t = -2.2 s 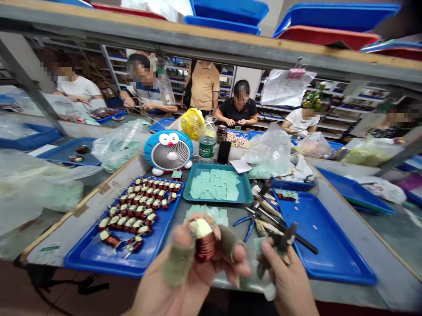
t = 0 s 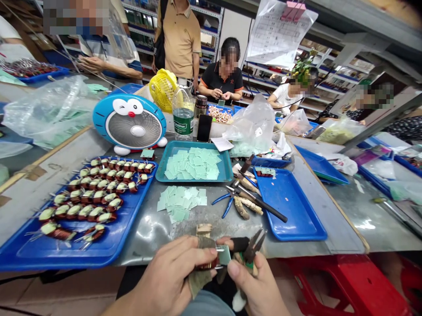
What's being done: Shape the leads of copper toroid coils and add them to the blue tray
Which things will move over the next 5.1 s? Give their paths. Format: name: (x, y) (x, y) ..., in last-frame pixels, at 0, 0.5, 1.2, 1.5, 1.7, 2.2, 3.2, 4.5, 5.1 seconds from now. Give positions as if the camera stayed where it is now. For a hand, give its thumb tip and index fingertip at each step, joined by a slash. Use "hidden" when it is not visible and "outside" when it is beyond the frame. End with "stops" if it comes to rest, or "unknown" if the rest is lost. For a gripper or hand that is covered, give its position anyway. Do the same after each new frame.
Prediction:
copper toroid coil: (207, 261) (207, 263) hidden hidden hidden (211, 250) (229, 254) (229, 259) (228, 264)
small green base plate: (224, 255) (226, 259) (229, 257) (227, 256) (226, 252) (229, 249) (244, 257) (243, 261) (241, 262)
pliers with taped handles: (249, 255) (255, 267) (258, 272) (252, 263) (251, 263) (252, 253) (270, 266) (271, 275) (267, 274)
left hand: (210, 272)/(217, 260) (211, 276)/(225, 263) (215, 275)/(230, 260) (214, 278)/(229, 260) (214, 273)/(226, 259) (212, 264)/(225, 253) (236, 273)/(244, 257) (236, 278)/(240, 255) (235, 280)/(239, 260)
right hand: (229, 267)/(224, 246) (226, 278)/(221, 251) (230, 271)/(226, 251) (228, 267)/(224, 249) (226, 266)/(223, 251) (228, 262)/(226, 236) (240, 271)/(239, 242) (242, 275)/(237, 246) (241, 276)/(240, 247)

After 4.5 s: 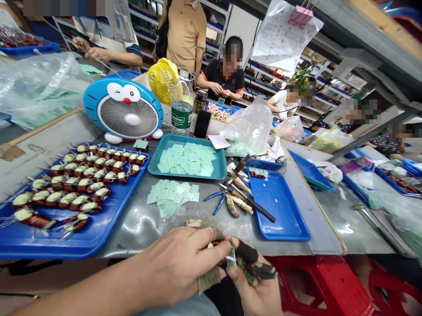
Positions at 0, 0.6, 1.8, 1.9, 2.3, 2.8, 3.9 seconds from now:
copper toroid coil: (218, 255) (216, 258) (209, 252) (210, 249) (206, 248) (205, 254) (205, 261)
small green base plate: (231, 257) (230, 257) (223, 250) (224, 250) (225, 250) (224, 253) (223, 257)
pliers with taped handles: (256, 271) (253, 270) (238, 254) (240, 254) (239, 254) (237, 255) (238, 258)
left hand: (224, 273)/(229, 251) (222, 275)/(228, 255) (211, 268)/(221, 244) (212, 267)/(223, 248) (216, 274)/(224, 258) (214, 275)/(222, 260) (213, 282)/(220, 267)
right hand: (228, 271)/(226, 243) (228, 272)/(229, 243) (223, 263)/(220, 240) (224, 262)/(220, 240) (226, 263)/(217, 240) (226, 263)/(216, 242) (224, 270)/(215, 248)

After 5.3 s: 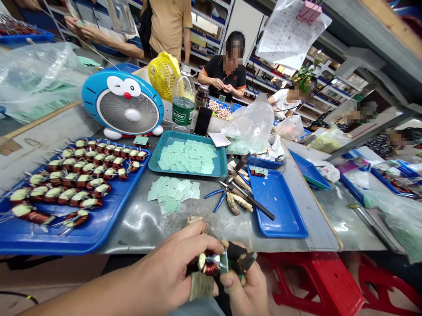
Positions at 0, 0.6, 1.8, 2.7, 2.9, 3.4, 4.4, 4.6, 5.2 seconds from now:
copper toroid coil: (209, 263) (205, 246) (198, 247) (203, 248) (206, 245) (204, 248) (190, 215) (194, 216) (196, 226)
small green base plate: (224, 262) (220, 254) (210, 253) (215, 247) (217, 247) (213, 256) (198, 212) (201, 213) (205, 229)
pliers with taped handles: (243, 265) (236, 261) (225, 258) (228, 243) (233, 247) (231, 261) (223, 259) (222, 259) (213, 239)
left hand: (225, 296)/(224, 260) (220, 257)/(217, 252) (209, 246)/(200, 262) (204, 261)/(214, 237) (205, 261)/(211, 228) (207, 245)/(202, 261) (190, 209)/(196, 219) (192, 212)/(197, 219) (201, 227)/(200, 237)
right hand: (224, 277)/(222, 248) (218, 268)/(218, 241) (202, 268)/(208, 244) (213, 258)/(208, 233) (210, 262)/(213, 234) (205, 270)/(215, 248) unknown

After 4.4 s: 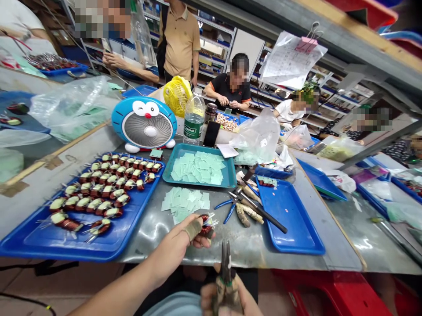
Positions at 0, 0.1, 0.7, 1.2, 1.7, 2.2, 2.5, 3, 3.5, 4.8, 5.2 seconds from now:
copper toroid coil: (205, 225) (208, 225) (211, 236) (211, 238) (209, 234) (210, 230) (210, 227) (202, 216) (204, 224) (208, 243) (206, 238)
small green base plate: (212, 222) (215, 223) (219, 239) (219, 241) (217, 236) (218, 232) (217, 227) (210, 217) (212, 223) (215, 249) (213, 242)
pliers with taped handles: (237, 271) (236, 271) (226, 250) (226, 252) (223, 248) (224, 249) (223, 245) (227, 235) (226, 256) (222, 253) (219, 252)
left hand: (205, 219)/(210, 229) (207, 222)/(211, 229) (216, 237)/(215, 247) (217, 239)/(214, 251) (214, 233)/(210, 247) (215, 230)/(212, 243) (215, 225)/(210, 240) (206, 218)/(207, 213) (207, 224)/(203, 209) (216, 258)/(212, 258) (214, 244)/(212, 251)

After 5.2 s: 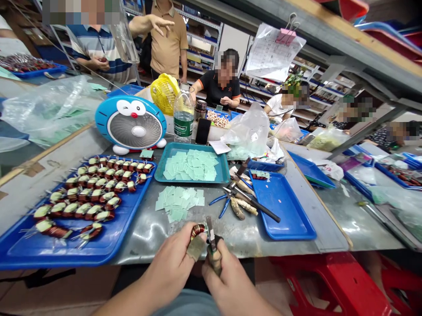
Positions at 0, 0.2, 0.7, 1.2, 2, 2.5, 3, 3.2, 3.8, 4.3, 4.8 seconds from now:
copper toroid coil: (198, 233) (196, 237) (195, 241) (194, 230) (184, 215) (181, 208) (208, 234) (209, 235) (198, 226) (204, 225) (203, 225)
small green base plate: (205, 236) (205, 238) (205, 242) (203, 230) (190, 207) (188, 209) (214, 228) (214, 229) (206, 225) (204, 232) hidden
pliers with taped handles: (212, 246) (211, 249) (214, 255) (213, 250) (228, 242) (222, 252) (236, 226) (236, 229) (245, 235) (244, 229) (213, 232)
left hand: (205, 238)/(204, 245) (202, 242)/(205, 243) (202, 240)/(201, 258) (201, 230)/(200, 243) (183, 205)/(191, 218) (180, 202)/(187, 210) (215, 239)/(216, 233) (214, 237)/(215, 236) (190, 236)/(200, 226) (208, 235)/(209, 217) (205, 232)/(209, 218)
right hand: (204, 267)/(203, 254) (203, 268)/(202, 258) (205, 292)/(201, 277) (204, 274)/(203, 264) (217, 250)/(219, 249) (211, 265)/(212, 261) (220, 231)/(224, 215) (222, 235)/(229, 218) (237, 238)/(238, 228) (233, 229)/(233, 227) (217, 231)/(209, 219)

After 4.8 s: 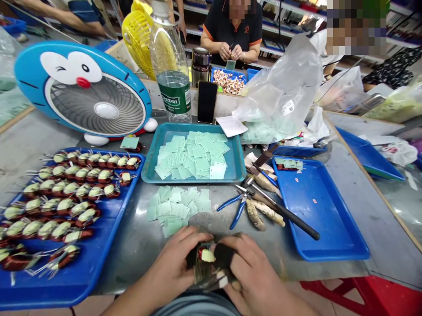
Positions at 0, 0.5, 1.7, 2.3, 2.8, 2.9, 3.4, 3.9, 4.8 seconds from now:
copper toroid coil: (206, 256) (201, 255) (209, 252) (221, 275) (216, 303) (207, 314) (196, 257) outside (215, 305)
small green base plate: hidden hidden (209, 261) (220, 296) outside outside (206, 253) (212, 314) (219, 284)
pliers with taped handles: (221, 277) (205, 276) (244, 259) (256, 294) outside outside (313, 262) outside hidden
left hand: (210, 265)/(215, 240) (207, 258)/(211, 256) (215, 265)/(209, 250) (225, 276)/(228, 268) outside/(220, 268) outside/(216, 295) (197, 270)/(202, 236) (200, 315)/(215, 275) outside/(217, 252)
right hand: (227, 272)/(214, 253) (213, 266)/(215, 263) (226, 270)/(225, 247) outside/(230, 249) outside/(234, 257) outside/(234, 254) (298, 276)/(277, 240) unknown

